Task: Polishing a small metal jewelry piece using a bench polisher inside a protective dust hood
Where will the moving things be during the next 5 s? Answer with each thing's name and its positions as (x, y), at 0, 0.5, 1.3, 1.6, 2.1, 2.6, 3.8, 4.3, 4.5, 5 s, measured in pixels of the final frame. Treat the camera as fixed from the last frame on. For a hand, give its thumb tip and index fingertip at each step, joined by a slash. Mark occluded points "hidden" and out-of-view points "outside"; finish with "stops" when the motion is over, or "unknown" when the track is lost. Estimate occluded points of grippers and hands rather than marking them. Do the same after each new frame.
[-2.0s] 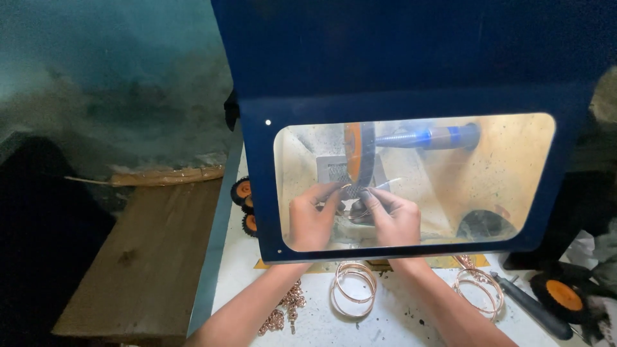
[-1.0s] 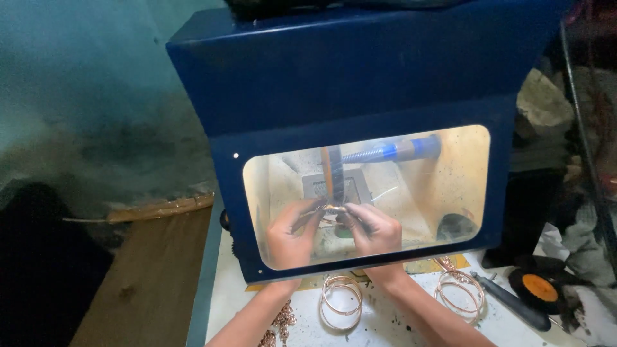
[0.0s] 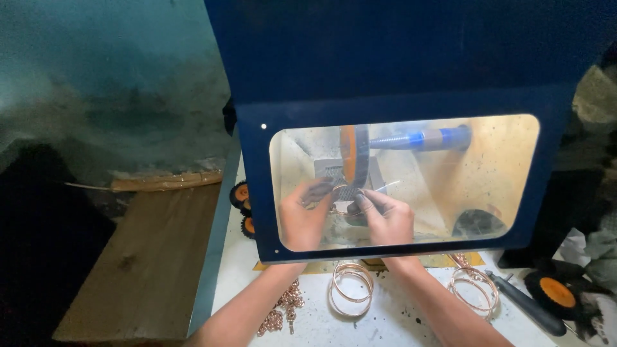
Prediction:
rose gold bangle bracelet: (344, 200) (342, 198) (353, 199) (361, 199) (353, 200) stops
left hand: (336, 192)/(329, 177) (331, 191)/(325, 173) (344, 195)/(335, 180) (350, 198)/(340, 180) (345, 195)/(336, 178) (340, 195)/(336, 178) (338, 194)/(332, 177) (343, 199)/(339, 182) stops
right hand: (350, 197)/(351, 190) (349, 194)/(351, 187) (365, 199)/(359, 189) (366, 197)/(363, 187) (360, 196)/(358, 187) (358, 199)/(354, 190) (356, 197)/(358, 189) (359, 203)/(355, 194) (359, 205)/(357, 197) (357, 196)/(357, 190)

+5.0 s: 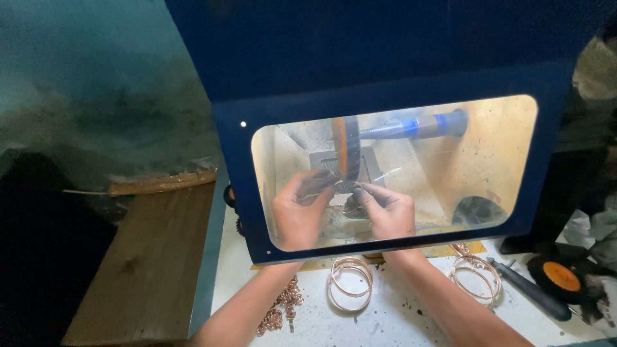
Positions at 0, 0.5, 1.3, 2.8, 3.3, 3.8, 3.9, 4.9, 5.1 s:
left hand: (335, 189)/(325, 168) (334, 186)/(323, 166) (328, 184)/(319, 165) (334, 191)/(332, 180) (330, 189)/(328, 178) (331, 186)/(330, 177) (332, 186)/(330, 177) (336, 191)/(337, 182) (333, 189)/(331, 179)

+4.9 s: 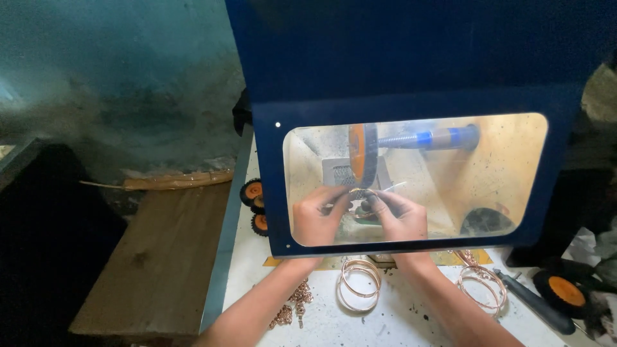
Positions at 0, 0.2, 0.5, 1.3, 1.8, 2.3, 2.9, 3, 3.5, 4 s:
left hand: (350, 193)/(352, 184) (346, 191)/(345, 182) (344, 189)/(342, 179) (350, 191)/(355, 187) (348, 192)/(350, 183) (342, 185)/(340, 176) (342, 186)/(341, 177) (347, 188)/(346, 180) (352, 186)/(351, 179) (338, 184)/(336, 176)

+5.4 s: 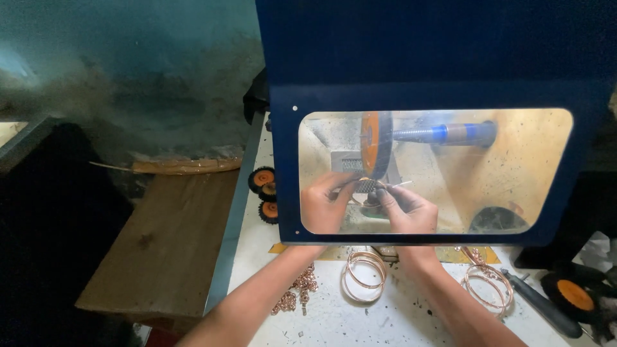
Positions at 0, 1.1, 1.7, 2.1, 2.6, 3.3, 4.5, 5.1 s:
left hand: (356, 180)/(359, 171) (355, 179)/(347, 161) (361, 182)/(352, 158) (368, 188)/(364, 169) (355, 180)/(344, 153) (357, 182)/(346, 154) (362, 182)/(348, 157) (361, 185)/(352, 160)

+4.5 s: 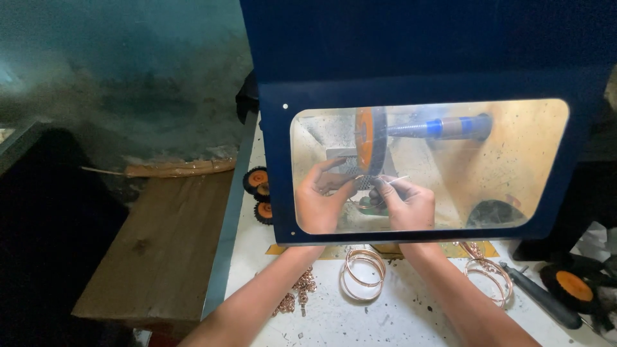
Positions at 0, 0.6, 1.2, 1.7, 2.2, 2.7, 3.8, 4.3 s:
left hand: (359, 182)/(344, 157) (358, 185)/(348, 160) (362, 188)/(353, 167) (354, 179)/(345, 157) (354, 179)/(344, 156) (353, 179)/(343, 156) (363, 186)/(359, 173) (356, 182)/(347, 160)
right hand: (372, 180)/(370, 179) (375, 188)/(372, 179) (377, 192)/(372, 183) (369, 182)/(367, 177) (369, 180)/(369, 175) (371, 179)/(369, 174) (375, 191)/(374, 183) (373, 183)/(371, 178)

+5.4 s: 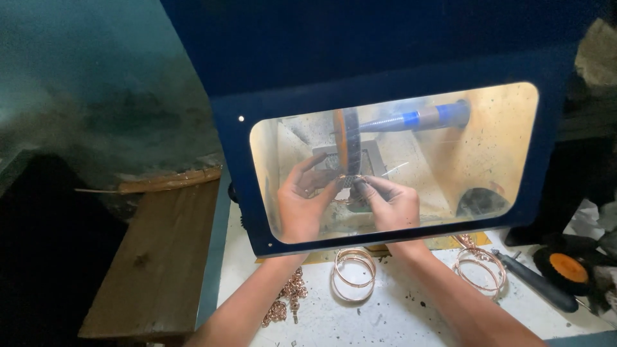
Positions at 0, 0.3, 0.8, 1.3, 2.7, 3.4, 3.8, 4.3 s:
left hand: (344, 181)/(320, 150) (337, 179)/(315, 151) (332, 177)/(312, 151) (333, 178)/(314, 153) (332, 181)/(318, 156) (340, 182)/(325, 158) (338, 183)/(326, 160) (331, 182)/(319, 159)

